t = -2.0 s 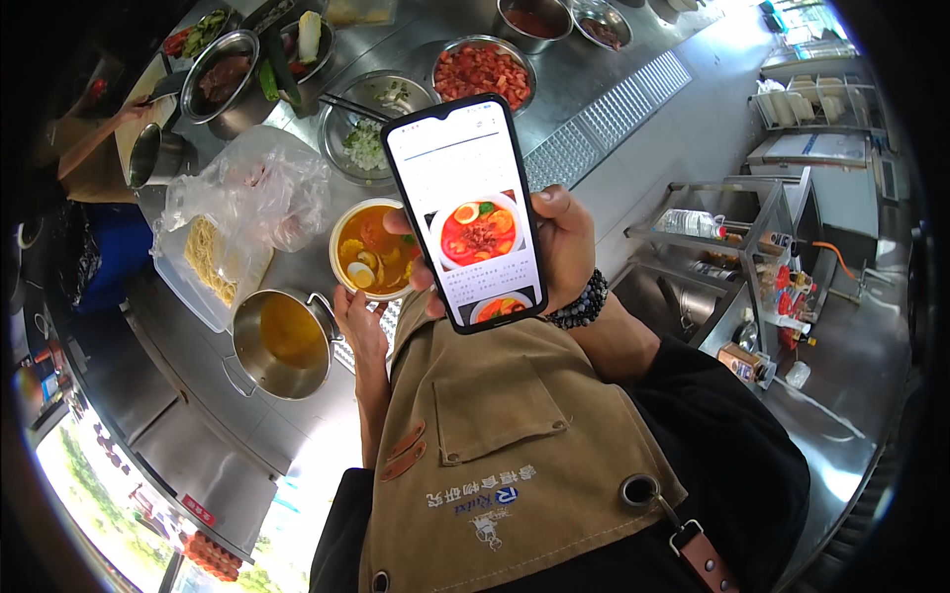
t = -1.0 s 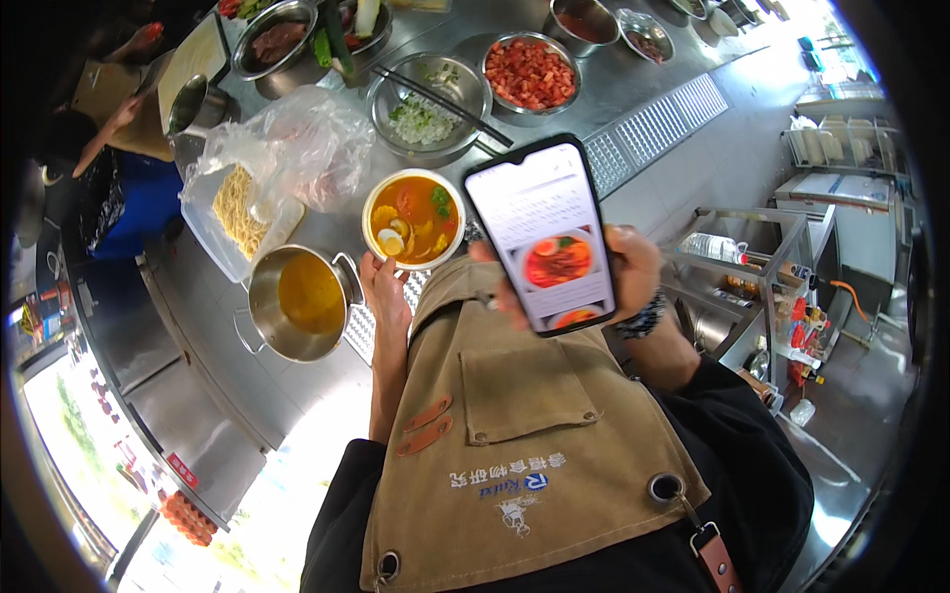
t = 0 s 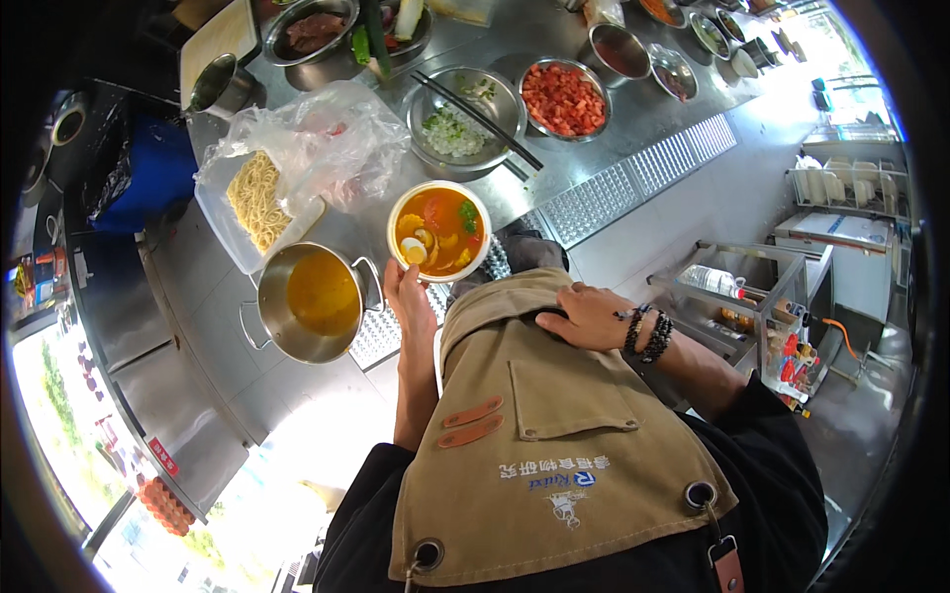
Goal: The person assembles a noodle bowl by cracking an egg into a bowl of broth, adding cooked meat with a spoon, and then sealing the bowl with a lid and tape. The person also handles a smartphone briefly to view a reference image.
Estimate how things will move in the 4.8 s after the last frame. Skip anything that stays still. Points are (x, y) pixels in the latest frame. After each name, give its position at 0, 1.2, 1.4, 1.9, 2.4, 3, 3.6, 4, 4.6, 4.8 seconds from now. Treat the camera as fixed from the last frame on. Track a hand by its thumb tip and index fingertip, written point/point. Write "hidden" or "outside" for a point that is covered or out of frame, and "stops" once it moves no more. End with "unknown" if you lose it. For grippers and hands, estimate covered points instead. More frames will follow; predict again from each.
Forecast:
white bowl of noodle soup: (439, 231) (525, 212) (533, 213) (402, 271) (337, 309) stops
left hand: (414, 264)/(413, 269) (473, 238)/(472, 219) (481, 248)/(479, 230) (390, 334)/(382, 318) (344, 364)/(337, 350) (342, 358)/(339, 344) stops
right hand: (547, 313)/(568, 308) (578, 200)/(569, 197) (584, 193)/(576, 188) (432, 209)/(421, 209) (340, 249)/(336, 250) stops

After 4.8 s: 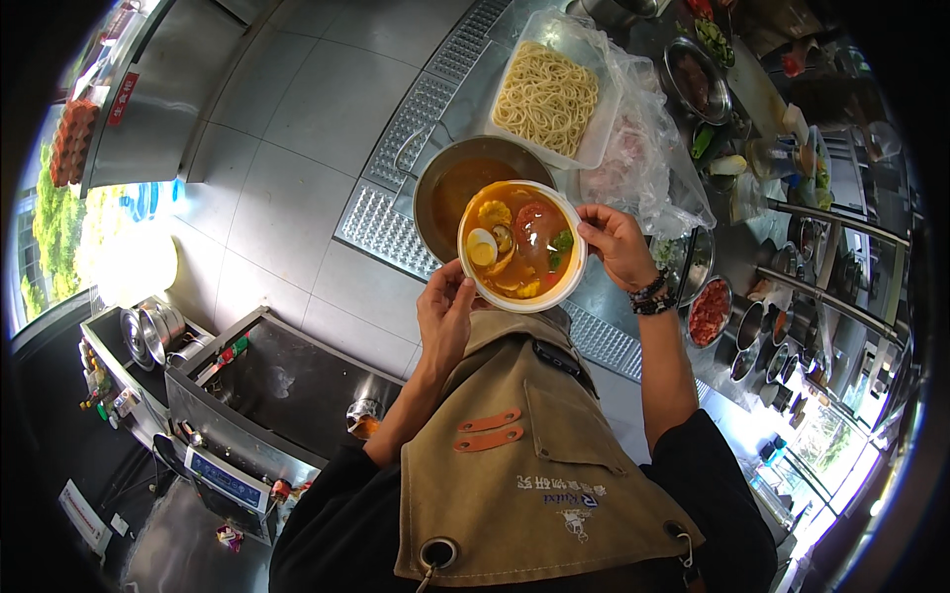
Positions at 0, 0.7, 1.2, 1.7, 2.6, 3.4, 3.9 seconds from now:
white bowl of noodle soup: (520, 245) (520, 244) (518, 244) (516, 245) (519, 241) (556, 254) (635, 315)
left hand: (469, 277)/(472, 262) (468, 276)/(471, 261) (466, 276)/(469, 261) (463, 274)/(467, 259) (472, 277)/(470, 260) (507, 293)/(502, 271) (590, 315)/(596, 300)

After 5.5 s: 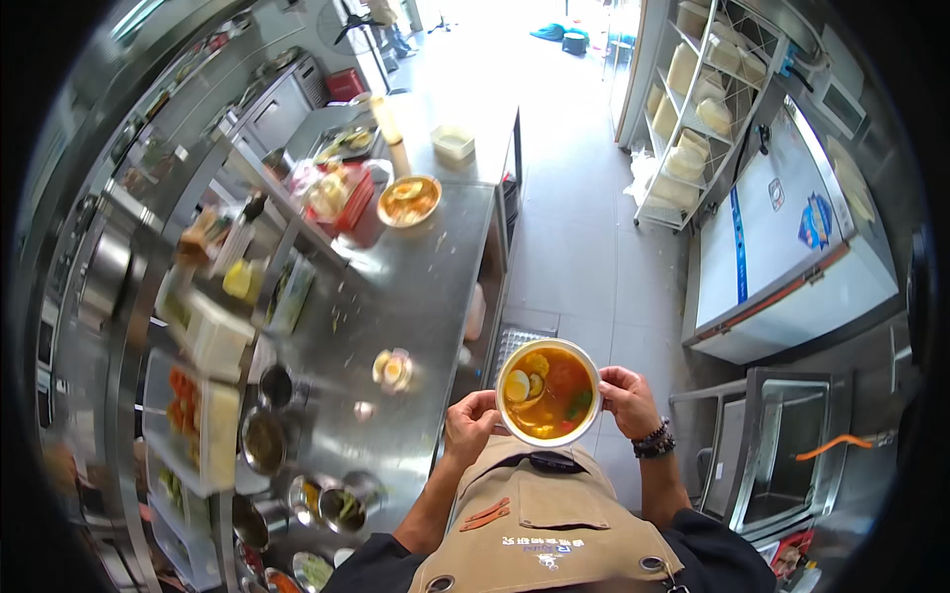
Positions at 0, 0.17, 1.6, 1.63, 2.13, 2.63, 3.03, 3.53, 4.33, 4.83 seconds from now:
white bowl of noodle soup: (548, 391) (567, 270) (462, 22) (457, 23) (377, 38) (292, 74) (236, 115) (213, 144) stops
left hand: (496, 426)/(501, 412) (520, 302)/(524, 290) (463, 38)/(462, 40) (456, 37)/(455, 39) (380, 48)/(379, 51) (291, 84)/(292, 87) (232, 125)/(234, 127) (208, 153)/(209, 156) (214, 132)/(213, 134) (224, 124)/(224, 129)
right hand: (598, 399)/(592, 395) (611, 269)/(603, 270) (475, 24)/(473, 25) (468, 24)/(466, 25) (381, 38)/(379, 40) (296, 72)/(295, 74) (243, 111)/(242, 113) (224, 136)/(223, 139) (230, 107)/(234, 106) (219, 106)/(221, 108)

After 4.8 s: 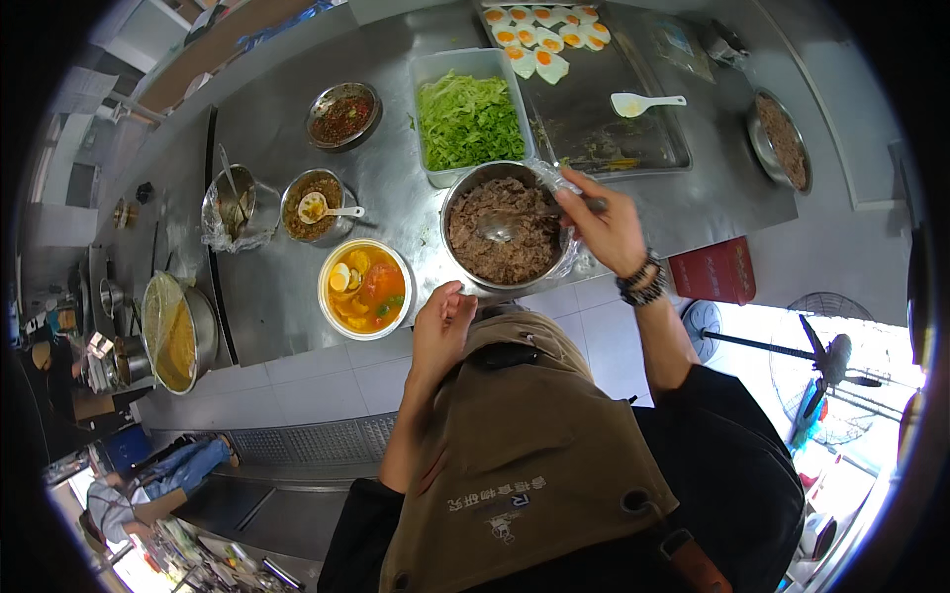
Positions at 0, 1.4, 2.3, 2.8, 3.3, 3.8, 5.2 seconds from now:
long metal serving spoon: (540, 218) (574, 217) (606, 204) (605, 204) (564, 209) (562, 215) (399, 282)
left hand: (471, 300)/(461, 286) (470, 277)/(457, 259) (500, 276)/(489, 258) (510, 277)/(496, 255) (458, 273)/(444, 255) (424, 299)/(416, 287) (315, 344)/(314, 339)
right hand: (562, 200)/(564, 187) (599, 196)/(591, 212) (631, 196)/(620, 199) (640, 193)/(629, 198) (610, 196)/(595, 205) (607, 202)/(592, 210) (405, 308)/(401, 297)

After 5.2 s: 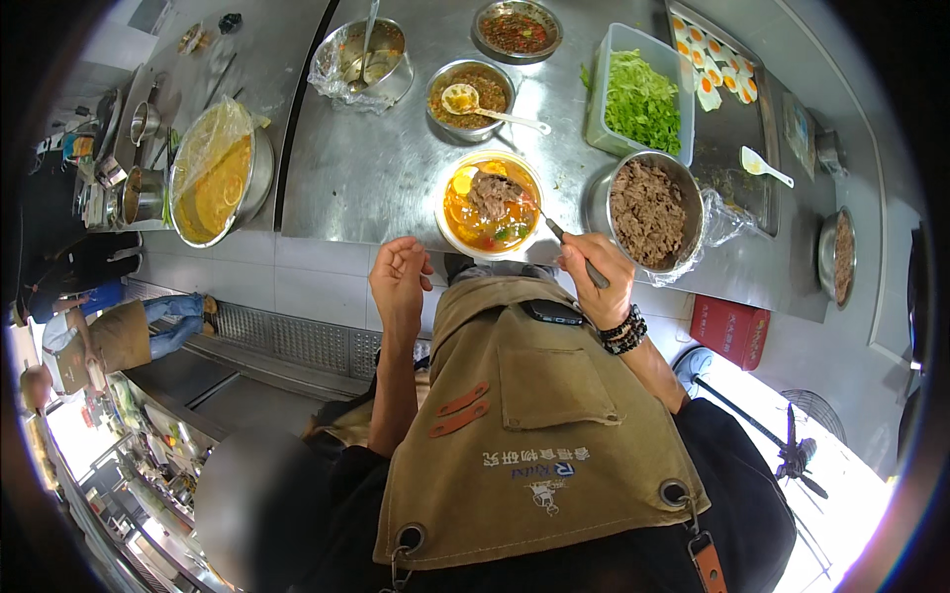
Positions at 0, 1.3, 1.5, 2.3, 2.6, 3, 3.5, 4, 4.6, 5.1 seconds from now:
long metal serving spoon: (546, 221) (667, 236) (692, 243) (684, 246) (699, 243) (694, 233) (552, 216) (538, 229) (565, 220) (524, 238)
left hand: (418, 247)/(415, 240) (445, 255)/(442, 248) (474, 255)/(472, 249) (514, 252)/(512, 244) (494, 252)/(492, 243) (442, 247)/(438, 240) (415, 261)/(410, 253) (419, 261)/(417, 254) (418, 236)/(415, 229) (417, 238)/(416, 233)
right hand: (566, 252)/(568, 240) (683, 278)/(681, 271) (696, 272)/(698, 267) (710, 255)/(698, 253) (729, 266)/(717, 261) (735, 262)/(720, 258) (593, 237)/(583, 234) (559, 277)/(562, 261) (598, 259)/(592, 245) (558, 292)/(557, 279)

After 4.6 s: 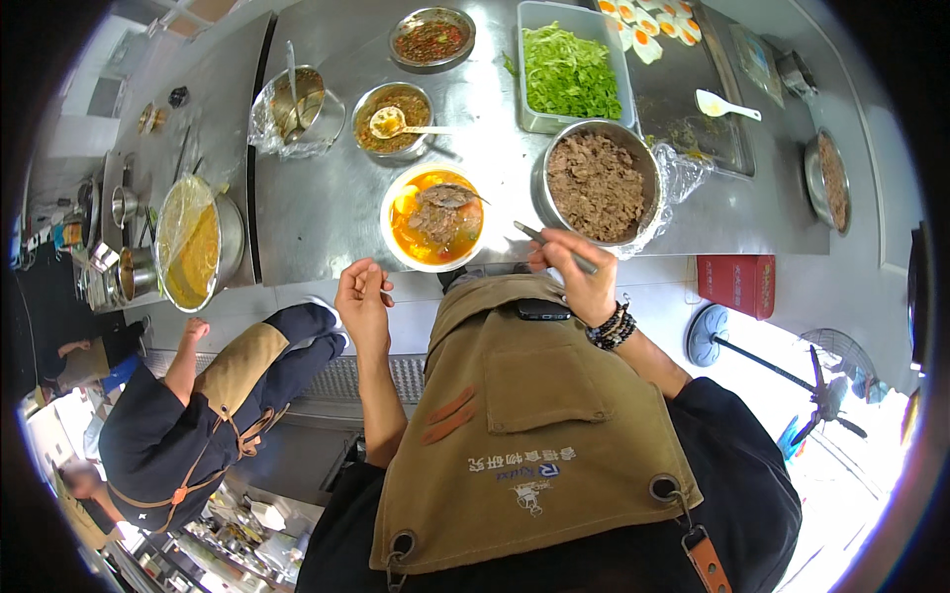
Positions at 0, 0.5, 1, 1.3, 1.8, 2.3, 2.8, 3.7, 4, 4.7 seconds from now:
white bowl of noodle soup: (436, 216) (436, 216) (436, 216) (436, 216) (436, 216) (435, 210) (439, 214) (692, 394) (739, 468) (759, 527)
long metal serving spoon: (505, 218) (468, 247) (592, 205) (628, 206) (634, 204) (634, 204) (634, 204) hidden hidden hidden
left hand: (374, 266)/(372, 259) (373, 268)/(372, 263) (374, 268)/(372, 262) (377, 262)/(377, 257) (364, 293)/(328, 281) (378, 228)/(384, 218) (386, 208)/(396, 203) (678, 322)/(673, 320) (751, 425)/(746, 428) (769, 505)/(766, 506)
right hand: (546, 250)/(538, 237) (515, 291)/(508, 279) (655, 246)/(633, 234) (674, 222)/(658, 230) (553, 273)/(551, 250) (508, 212)/(501, 204) (502, 234)/(498, 223) (695, 423)/(695, 409) (717, 482)/(720, 474) (742, 538)/(745, 533)

